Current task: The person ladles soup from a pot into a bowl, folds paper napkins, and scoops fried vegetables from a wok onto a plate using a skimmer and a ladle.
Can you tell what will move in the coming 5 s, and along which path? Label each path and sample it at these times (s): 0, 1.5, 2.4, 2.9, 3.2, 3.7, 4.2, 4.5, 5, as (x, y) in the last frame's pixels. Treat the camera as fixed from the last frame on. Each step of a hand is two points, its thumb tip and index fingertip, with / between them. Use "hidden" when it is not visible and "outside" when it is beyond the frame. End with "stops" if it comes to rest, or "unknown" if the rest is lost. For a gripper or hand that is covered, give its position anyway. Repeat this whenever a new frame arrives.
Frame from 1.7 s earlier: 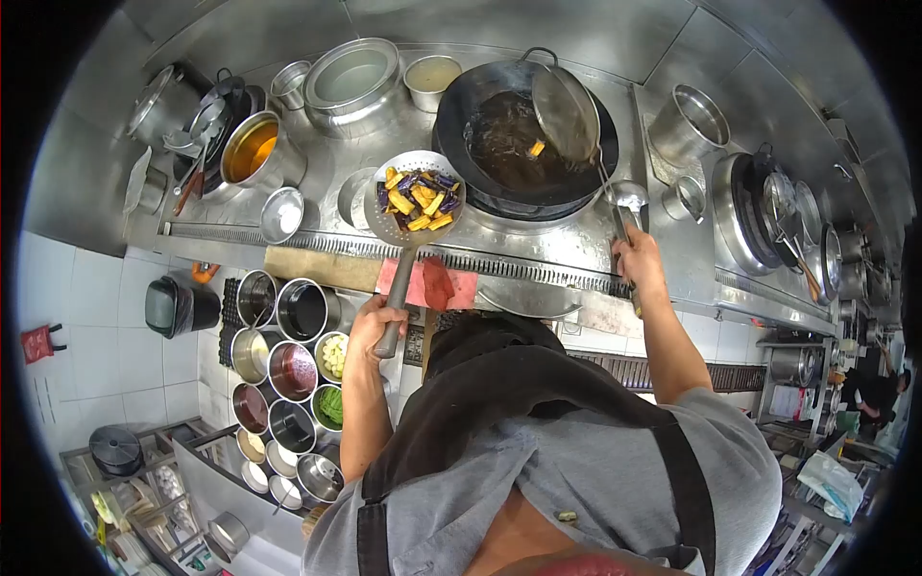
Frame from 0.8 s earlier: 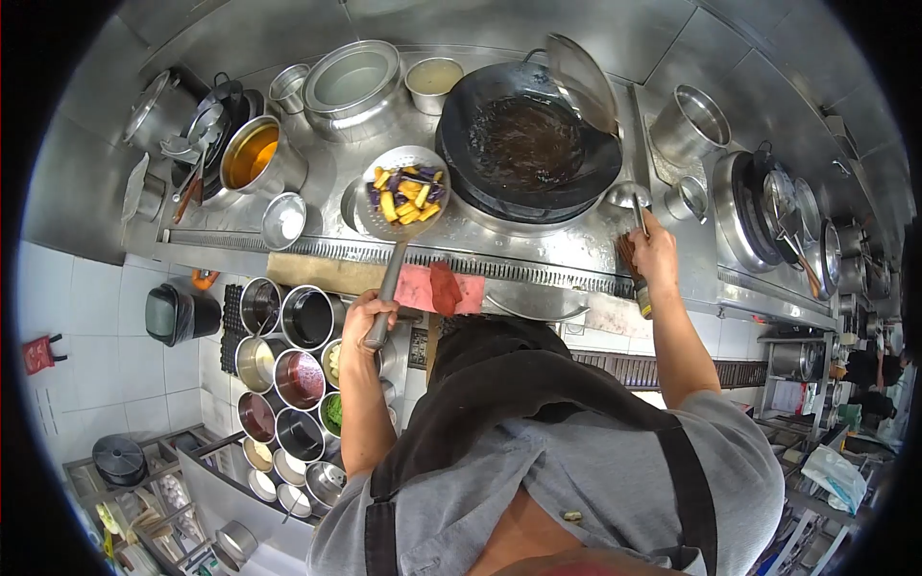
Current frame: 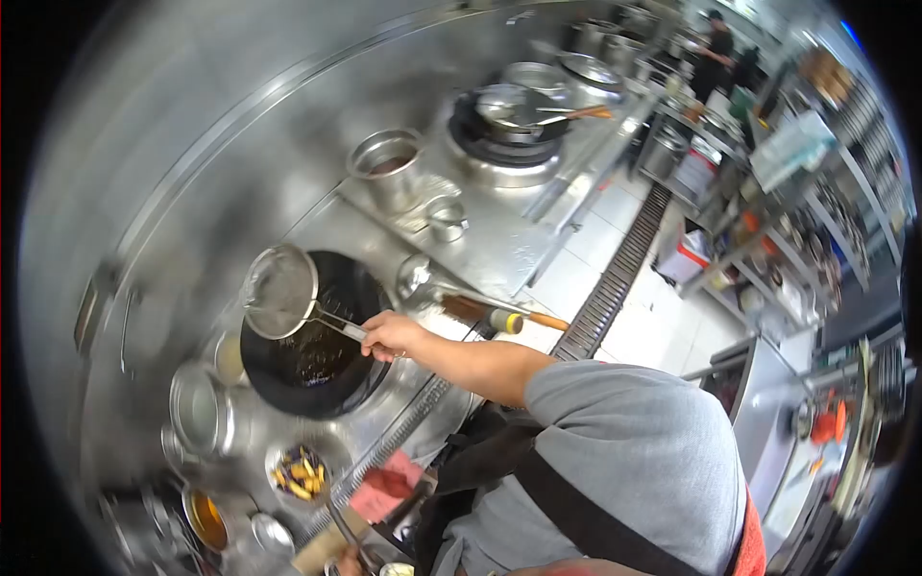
perforated metal skimmer: (300, 474) (298, 481) (296, 490) (284, 496) (285, 499) (278, 494) (299, 486) (300, 485) (294, 479)
wire mesh strainer: (285, 294) (383, 146) stops
long steel ladle with wooden handle: (461, 292) (459, 278) (294, 474) (279, 477) (286, 486) (301, 481) (305, 478) (307, 482) (322, 497)
fried eggplant and potato pieces: (300, 472) (295, 479) (292, 486) (281, 493) (280, 494) (268, 487) (296, 482) stops
left hand: (345, 544)/(347, 543) (474, 469)/(469, 466) (352, 550)/(355, 544) (346, 555)/(344, 549) (346, 557)/(344, 554) (347, 556)/(342, 551) (349, 544)/(352, 542) (348, 547)/(358, 540) (522, 571)/(518, 574)
right hand: (367, 344)/(363, 342) (544, 297)/(531, 285) (365, 456)/(338, 447) (372, 476)/(338, 464) (378, 485)/(345, 471) (383, 493)/(360, 473) (365, 479)/(354, 462) (361, 470)/(353, 460) (358, 445)/(350, 448)

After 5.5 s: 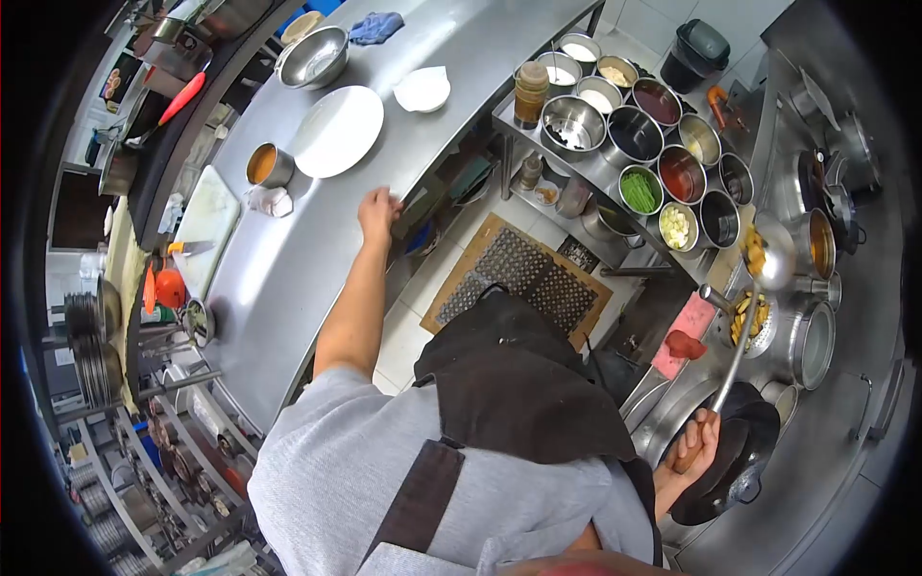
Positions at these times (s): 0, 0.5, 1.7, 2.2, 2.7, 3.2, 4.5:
long steel ladle with wooden handle: (746, 328) (541, 135) (454, 114) (552, 275) (564, 355) (568, 325) (593, 338)
small white bowl lined with paper: (422, 89) (423, 88) (427, 103) (430, 128) (534, 206) hidden hidden
left hand: (387, 189)/(391, 192) (410, 106)/(415, 113) (411, 116)/(411, 116) (414, 141)/(421, 137) (522, 214)/(524, 211) (561, 160)/(562, 159) (469, 230)/(467, 223)
right hand: (710, 427)/(711, 416) (572, 266)/(577, 222) (498, 220)/(500, 177) (549, 395)/(568, 356) (544, 399)/(554, 389) (546, 365)/(558, 362) (562, 430)/(575, 417)

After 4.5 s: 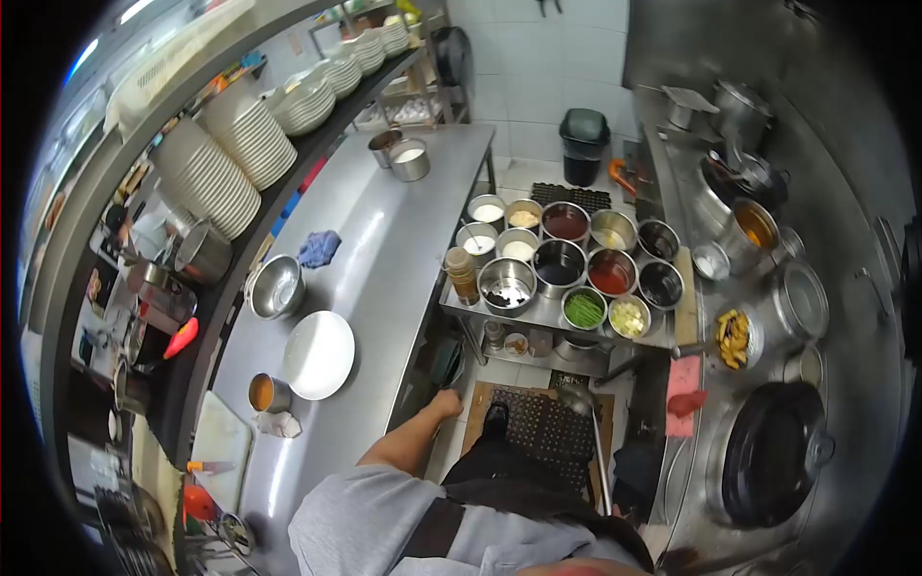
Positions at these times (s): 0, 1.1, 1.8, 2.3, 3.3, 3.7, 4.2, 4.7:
perforated metal skimmer: (736, 338) (736, 338) (736, 338) (736, 338) (736, 338) (747, 327) stops
long steel ladle with wooden handle: (598, 446) (695, 565) hidden hidden (758, 395) (776, 364) (752, 347) (769, 355)
squarish white dish: hidden hidden (311, 84) (365, 193) (376, 287) stops
left hand: (459, 407)/(456, 402) (442, 214)/(438, 205) (308, 96)/(303, 91) (366, 205)/(355, 203) (683, 338)/(678, 337) (711, 345)/(713, 343) (706, 336)/(707, 335) (700, 335)/(698, 337)
right hand: (607, 528)/(615, 512) (659, 550)/(685, 542) (704, 454)/(719, 459) (749, 430)/(758, 429) (712, 442)/(727, 440) (729, 408)/(749, 405) (740, 380)/(734, 379) (759, 387)/(753, 389)

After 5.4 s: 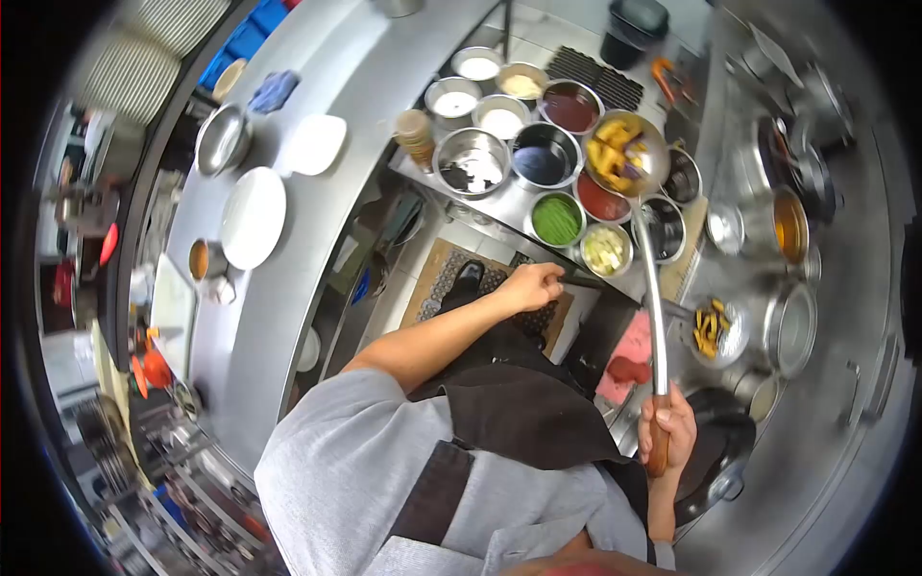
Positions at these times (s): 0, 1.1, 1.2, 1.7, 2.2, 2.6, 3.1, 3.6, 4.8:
perforated metal skimmer: (715, 330) (715, 330) (715, 330) (726, 341) (767, 350) (736, 346) (737, 335) (722, 331) (717, 328)
long steel ladle with wooden handle: (650, 274) (351, 124) (418, 120) (721, 415) (733, 410) (713, 402) (710, 402) (729, 413) (323, 150)
fried eggplant and potato pieces: (710, 327) (710, 327) (710, 327) (723, 342) (762, 355) (728, 352) (728, 337) (717, 334) (714, 328)
left hand: (559, 286)/(560, 272) (381, 225)/(386, 228) (428, 243)/(431, 246) (663, 305)/(668, 288) (691, 366)/(695, 354) (672, 358)/(673, 351) (692, 361)/(690, 361) (672, 330)/(666, 329) (317, 170)/(318, 165)
right hand: (666, 412)/(654, 372) (426, 226)/(417, 177) (482, 263)/(487, 203) (646, 451)/(672, 448) (671, 437)/(691, 438) (668, 431)/(677, 424) (675, 426)/(674, 416) (692, 445)/(694, 432) (393, 230)/(375, 187)

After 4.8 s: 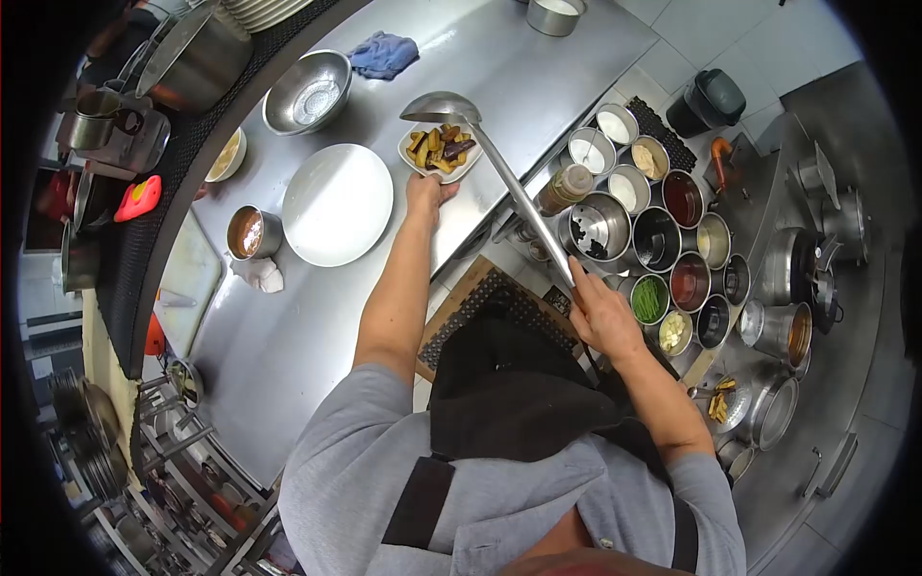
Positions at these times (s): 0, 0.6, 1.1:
long steel ladle with wooden handle: (511, 184) (630, 492) hidden
squarish white dish: (439, 150) (438, 270) (352, 455)
left hand: (439, 177)/(435, 170) (423, 295)/(425, 284) (335, 470)/(339, 452)
right hand: (578, 306)/(575, 259) (545, 549)/(572, 547) (545, 555)/(547, 553)

